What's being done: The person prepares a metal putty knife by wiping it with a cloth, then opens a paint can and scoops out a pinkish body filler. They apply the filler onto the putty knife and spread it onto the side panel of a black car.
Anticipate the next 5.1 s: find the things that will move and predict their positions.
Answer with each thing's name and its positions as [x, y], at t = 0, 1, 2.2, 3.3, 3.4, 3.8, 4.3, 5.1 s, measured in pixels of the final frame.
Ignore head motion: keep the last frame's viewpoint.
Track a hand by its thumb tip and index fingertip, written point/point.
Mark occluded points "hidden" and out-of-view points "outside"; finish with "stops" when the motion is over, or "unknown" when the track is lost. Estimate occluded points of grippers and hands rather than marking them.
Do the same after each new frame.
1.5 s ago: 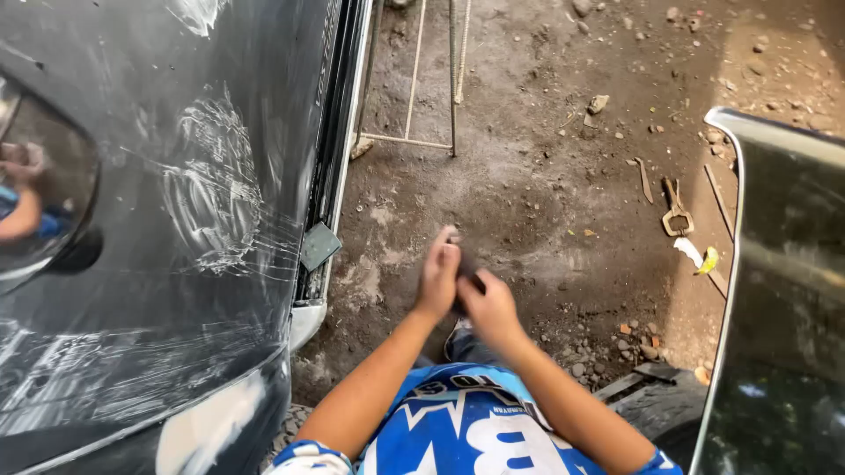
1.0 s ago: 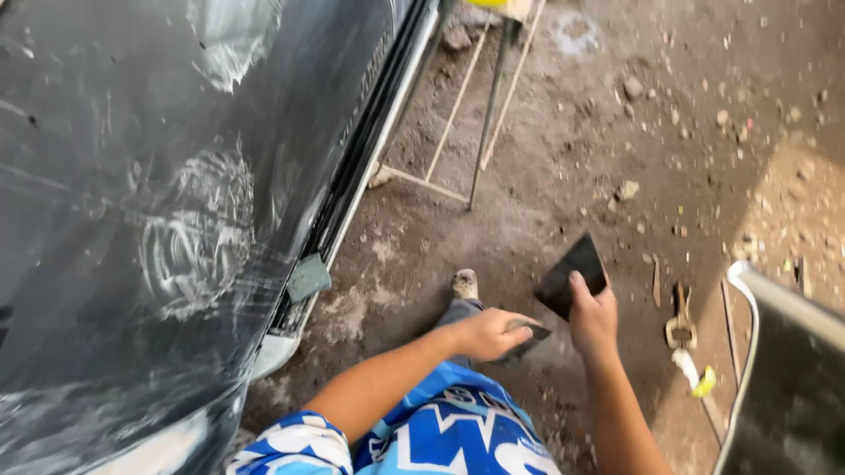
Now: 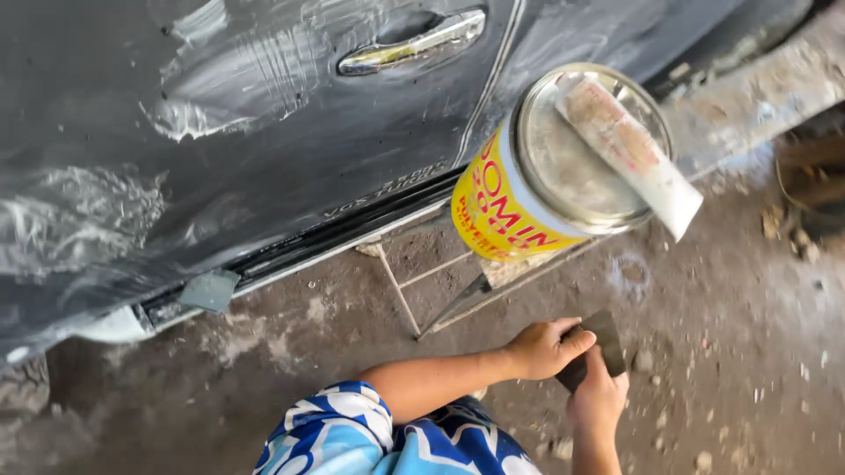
large smooth metal putty plate: [594, 346] [623, 290] [612, 360] [666, 474] [678, 453] [737, 418] [728, 337] [628, 318]
small filler-stained putty knife: [570, 338] [600, 348] [625, 334] [648, 431] [694, 411] [754, 379] [750, 318] [659, 297]
left hand: [590, 338]/[576, 321] [601, 344]/[601, 346] [617, 329]/[610, 330] [608, 441]/[605, 436] [602, 438]/[597, 433] [677, 388]/[670, 389] [633, 353]/[624, 362] [367, 420]/[333, 404]
right hand: [589, 351]/[580, 349] [636, 289]/[633, 290] [613, 352]/[604, 337] [661, 442]/[647, 432] [700, 427]/[680, 417] [767, 387]/[753, 373] [762, 330]/[757, 312] [614, 224]/[603, 234]

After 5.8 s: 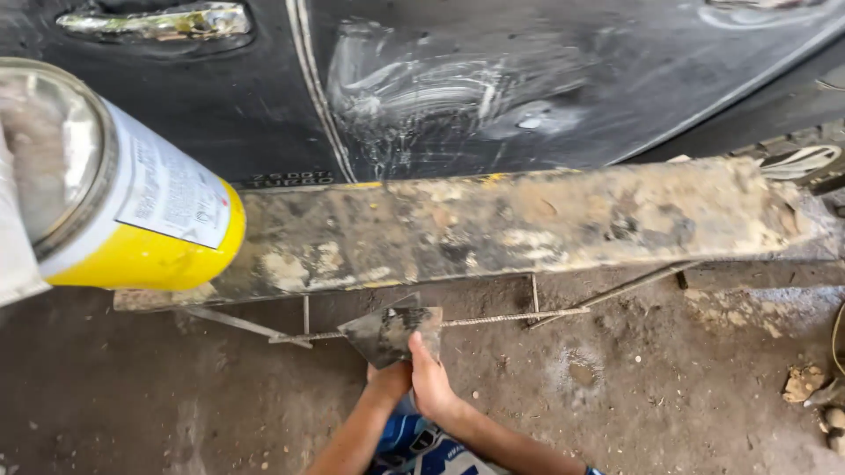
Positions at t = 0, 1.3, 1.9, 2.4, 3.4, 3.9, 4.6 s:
large smooth metal putty plate: [370, 336] [389, 458] outside outside outside outside outside
small filler-stained putty knife: [412, 331] outside outside outside outside outside outside
left hand: [418, 349]/[411, 324] outside/[386, 395] outside/[271, 430] outside/[278, 460] outside outside outside
right hand: [421, 337]/[401, 336] outside outside outside outside outside/[358, 454] outside

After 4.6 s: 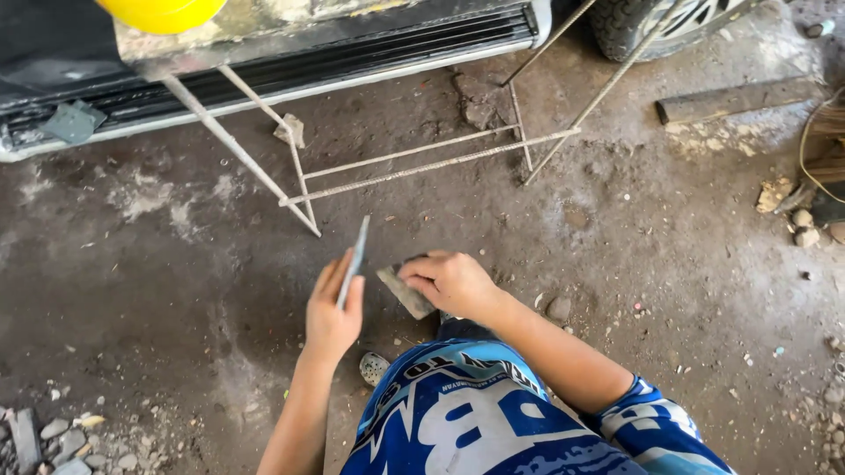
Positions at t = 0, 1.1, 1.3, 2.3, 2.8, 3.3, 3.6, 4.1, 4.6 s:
large smooth metal putty plate: [354, 261] [421, 307] [431, 316] [414, 234] [393, 220] [392, 223] [370, 271] [355, 305] [322, 281]
small filler-stained putty knife: [409, 288] hidden hidden [368, 252] [368, 246] [373, 253] [282, 260] [296, 277] [305, 239]
left hand: [365, 282]/[360, 256] [419, 284]/[418, 282] [420, 298]/[414, 298] [389, 238]/[392, 227] [465, 290]/[459, 245] [357, 299]/[344, 224] [282, 288]/[277, 220] [317, 280]/[281, 245] [285, 247]/[306, 248]
right hand: [411, 273]/[408, 263] [429, 304]/[437, 299] [435, 311]/[438, 307] [444, 252]/[412, 237] [456, 232]/[419, 213] [415, 233]/[393, 225] [398, 272]/[379, 280] [356, 293]/[354, 286] [326, 258]/[315, 256]

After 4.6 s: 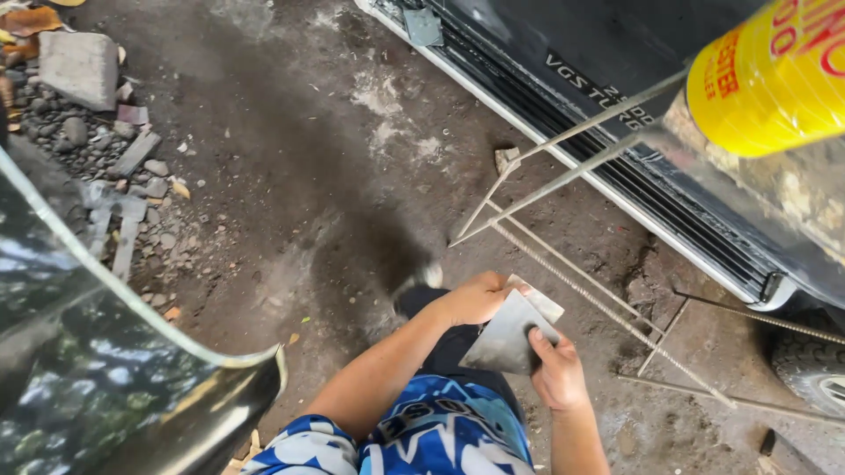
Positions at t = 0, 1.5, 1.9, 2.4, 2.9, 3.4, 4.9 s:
large smooth metal putty plate: [511, 338] [474, 200] [467, 195] [470, 197] [469, 193] [462, 185] [470, 203]
small filler-stained putty knife: [537, 301] [493, 180] [489, 180] [484, 180] [481, 175] [473, 166] [481, 189]
left hand: [522, 291]/[523, 302] [519, 40]/outside [542, 99]/[551, 64] [504, 77]/[481, 49] [466, 32]/[436, 17] [444, 29]/[424, 14] outside
right hand: [537, 331]/[524, 316] [482, 190]/[487, 191] [467, 184]/[472, 187] [470, 187]/[476, 188] [470, 183]/[478, 185] [463, 176]/[471, 175] [473, 199]/[479, 198]

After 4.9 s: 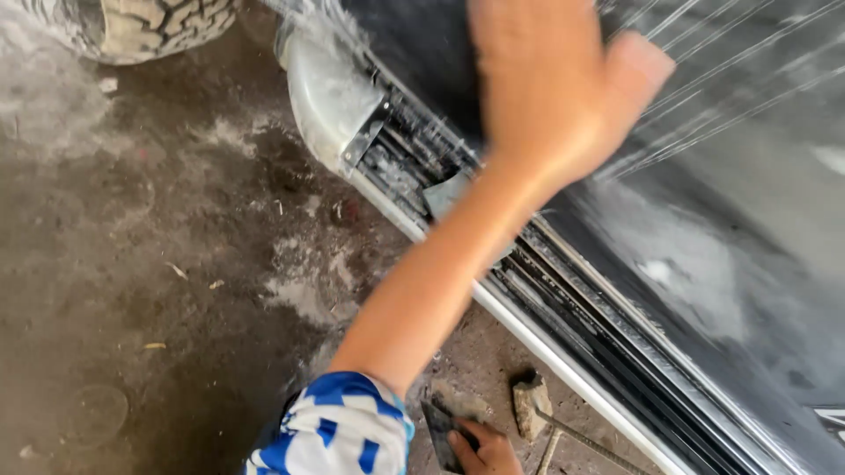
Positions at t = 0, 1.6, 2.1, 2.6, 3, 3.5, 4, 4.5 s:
large smooth metal putty plate: [444, 433] hidden hidden hidden [444, 398] [426, 406] [416, 413] [431, 438]
small filler-stained putty knife: [462, 404] hidden hidden hidden [466, 382] [449, 390] [429, 383] hidden
left hand: [652, 57]/[613, 3] outside [728, 197]/[770, 92] [812, 398]/outside outside outside [524, 93]/[441, 82] [552, 104]/[468, 109]

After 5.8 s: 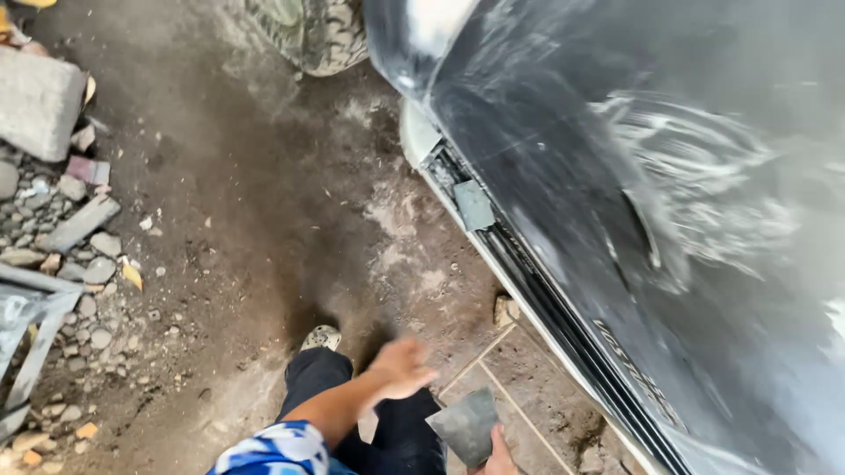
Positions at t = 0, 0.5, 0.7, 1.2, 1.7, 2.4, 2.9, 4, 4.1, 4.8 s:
large smooth metal putty plate: [466, 425] [487, 439] outside outside [545, 474] outside outside outside outside outside
left hand: [432, 381]/[426, 355] [421, 422]/[401, 423] [517, 436]/[531, 456] outside outside outside outside outside outside outside
right hand: [500, 420]/[483, 411] [528, 459]/[513, 438] outside outside outside outside outside outside outside outside

